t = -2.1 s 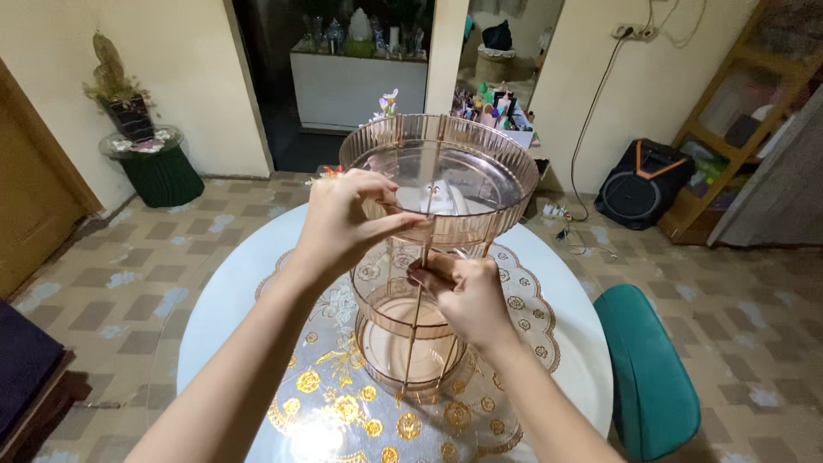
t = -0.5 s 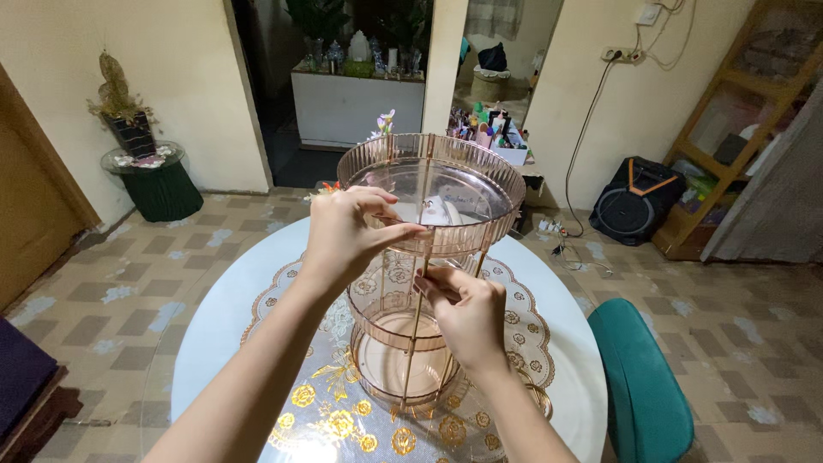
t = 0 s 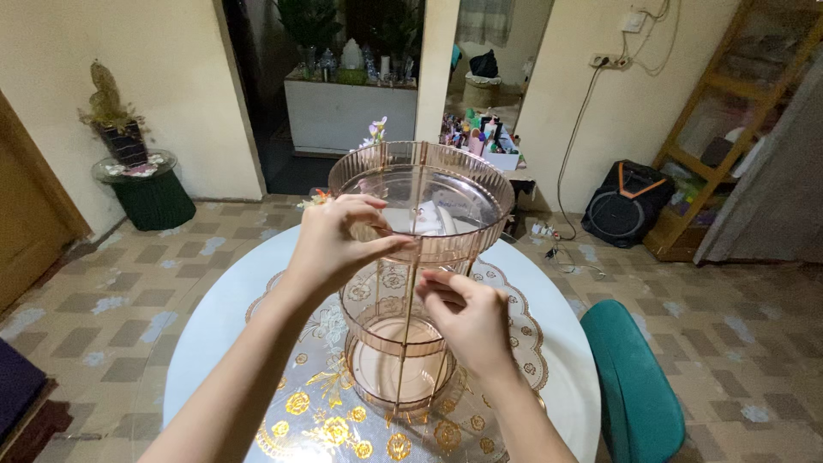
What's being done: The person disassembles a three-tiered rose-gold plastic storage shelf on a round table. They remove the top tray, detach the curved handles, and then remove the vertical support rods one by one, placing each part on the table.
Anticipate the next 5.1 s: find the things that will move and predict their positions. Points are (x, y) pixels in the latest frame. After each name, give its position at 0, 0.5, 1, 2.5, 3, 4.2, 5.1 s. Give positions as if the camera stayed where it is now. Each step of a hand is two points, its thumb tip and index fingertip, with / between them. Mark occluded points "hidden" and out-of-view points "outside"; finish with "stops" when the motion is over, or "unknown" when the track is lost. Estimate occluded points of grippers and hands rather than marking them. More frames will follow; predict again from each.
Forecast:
left hand: (407, 244)/(385, 227) (434, 243)/(431, 239) (430, 244)/(424, 242) (408, 242)/(400, 234) (394, 216)/(382, 193) (405, 234)/(372, 226) (409, 235)/(373, 231)
right hand: (429, 293)/(425, 274) (465, 273)/(456, 262) (460, 274)/(464, 268) (492, 253)/(490, 263) (535, 235)/(524, 246) (410, 276)/(410, 267) (420, 281)/(409, 264)

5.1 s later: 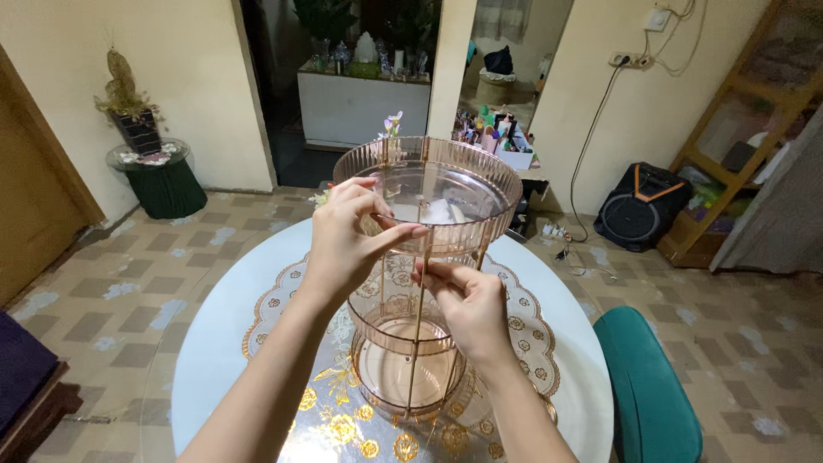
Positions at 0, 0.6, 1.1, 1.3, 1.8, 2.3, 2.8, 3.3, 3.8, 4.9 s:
left hand: (419, 232)/(383, 227) (417, 232)/(385, 227) (419, 229)/(383, 225) (417, 229)/(383, 225) (440, 232)/(414, 219) (452, 239)/(409, 230) (441, 243)/(399, 237) (441, 243)/(400, 235) (435, 242)/(397, 234) (434, 238)/(390, 231)
right hand: (428, 279)/(418, 262) (425, 279)/(411, 268) (416, 279)/(426, 284) (429, 279)/(417, 258) (486, 268)/(484, 248) (454, 280)/(441, 271) (446, 276)/(451, 275) (447, 276)/(454, 275) (449, 275)/(442, 267) (444, 271)/(454, 271)

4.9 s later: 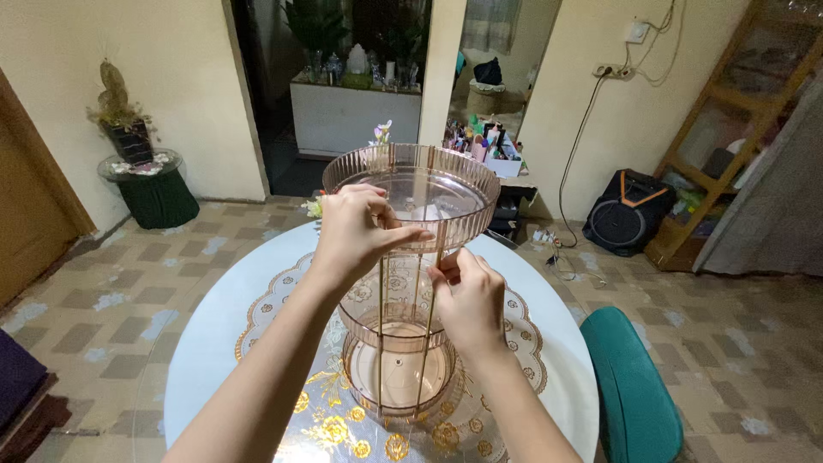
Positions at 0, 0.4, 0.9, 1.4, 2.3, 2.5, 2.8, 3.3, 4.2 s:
gold support rod: hidden hidden hidden hidden hidden hidden (373, 302) (379, 303) (355, 418)
left hand: (422, 237)/(381, 230) (422, 233)/(385, 227) (431, 228)/(394, 223) (453, 229)/(436, 218) (318, 227)/(319, 213) (340, 239)/(350, 243) (363, 249)/(393, 264) (371, 238)/(405, 260) (427, 260)/(391, 243)
right hand: (433, 269)/(442, 269) (437, 276)/(432, 271) (429, 274)/(449, 267) (485, 219)/(506, 204) (441, 251)/(481, 204) (441, 258)/(478, 210) (461, 260)/(436, 264) (459, 250)/(452, 274) (455, 271)/(450, 280)

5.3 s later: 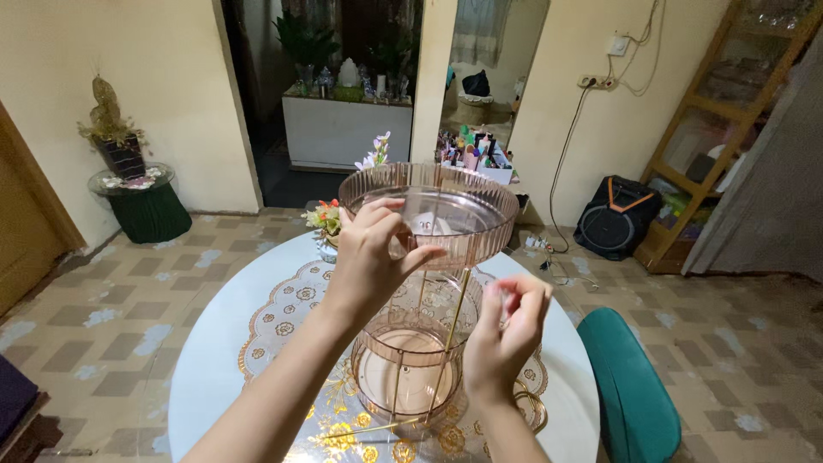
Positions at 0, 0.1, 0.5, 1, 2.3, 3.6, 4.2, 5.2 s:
rose-gold round plastic tray: (430, 213) (429, 211) (422, 212) (405, 202) (497, 175) (511, 338) (506, 336) (513, 330)
rose-gold tiered shelf frame: (413, 327) (416, 323) (420, 319) (420, 319) (420, 319) (393, 307) stops
gold support rod: (373, 428) (373, 428) (370, 430) (385, 458) (599, 207) (557, 350) (553, 358) (449, 292)
left hand: (440, 251)/(402, 242) (440, 249)/(401, 241) (433, 257)/(394, 247) (418, 257)/(380, 247) (479, 255)/(445, 202) (395, 361)/(370, 335) (390, 361)/(369, 335) (394, 353)/(392, 343)
right hand: (494, 292)/(499, 296) (432, 360)/(433, 355) outside/(377, 452) outside/(386, 458) (579, 215)/(572, 224) (550, 359)/(558, 360) (540, 349)/(552, 357) (445, 307)/(443, 295)

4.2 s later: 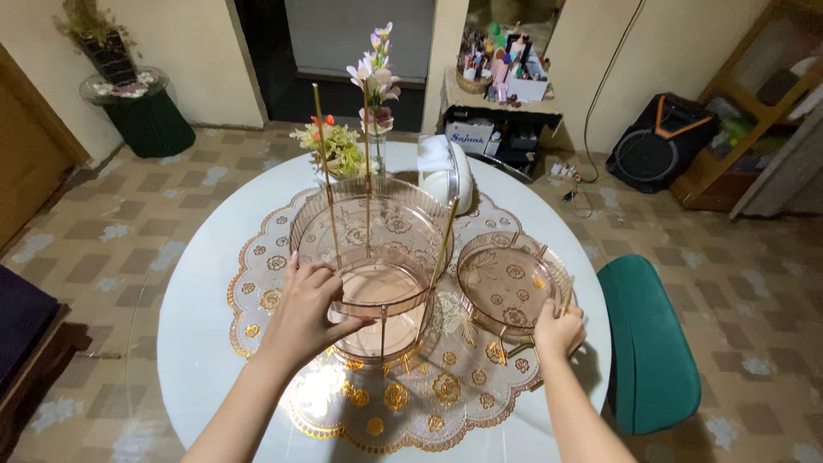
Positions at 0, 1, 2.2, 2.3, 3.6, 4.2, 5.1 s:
gold support rod: (563, 313) (437, 252) (389, 259) (387, 259) (380, 222) stops
left hand: (368, 321)/(344, 290) (365, 321)/(364, 307) (359, 320)/(363, 300) (359, 320)/(363, 298) (375, 329)/(374, 300) (360, 320)/(334, 286) (381, 303)/(369, 273)
right hand: (550, 301)/(562, 310) (427, 275)/(426, 258) (386, 264)/(385, 253) (384, 266)/(383, 256) (444, 291)/(439, 282) (458, 314)/(454, 307) (504, 331)/(501, 310)

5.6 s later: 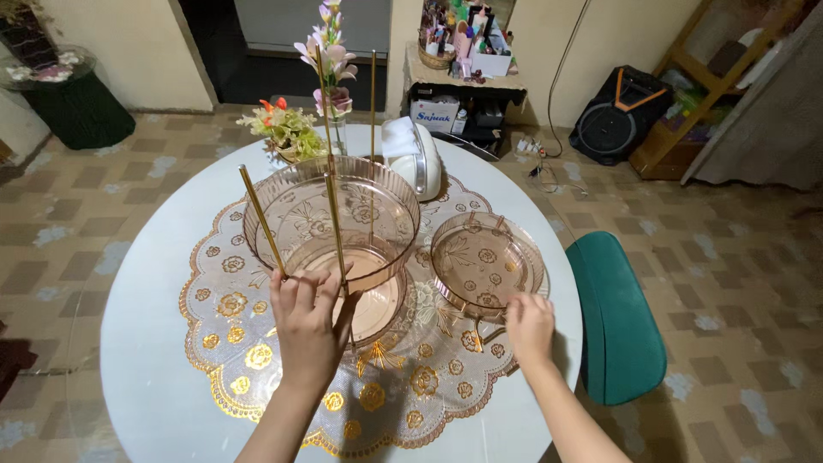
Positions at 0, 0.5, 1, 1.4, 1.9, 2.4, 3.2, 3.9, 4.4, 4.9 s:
curved gold handle: (503, 333) (508, 336) (514, 316) (482, 282) (499, 261) (484, 275) stops
curved gold handle: (490, 318) (490, 318) (490, 318) (490, 318) (490, 318) (490, 318) (489, 316) (488, 314) (483, 322) (503, 303)
left hand: (356, 294)/(343, 264) (358, 292)/(345, 261) (360, 291)/(347, 261) (361, 291)/(346, 261) (366, 305)/(339, 257) (365, 306)/(340, 260) (368, 306)/(341, 258) (368, 314)/(342, 265) (366, 317)/(342, 267) (364, 311)/(342, 269)
right hand: (511, 301)/(508, 298) (528, 349)/(531, 349) (531, 312)/(529, 311) (496, 285)/(495, 287) (516, 276)/(518, 276) (515, 270)/(514, 274) (473, 339)/(479, 302) (501, 340)/(512, 334) (496, 341)/(504, 348) (531, 306)/(527, 308)

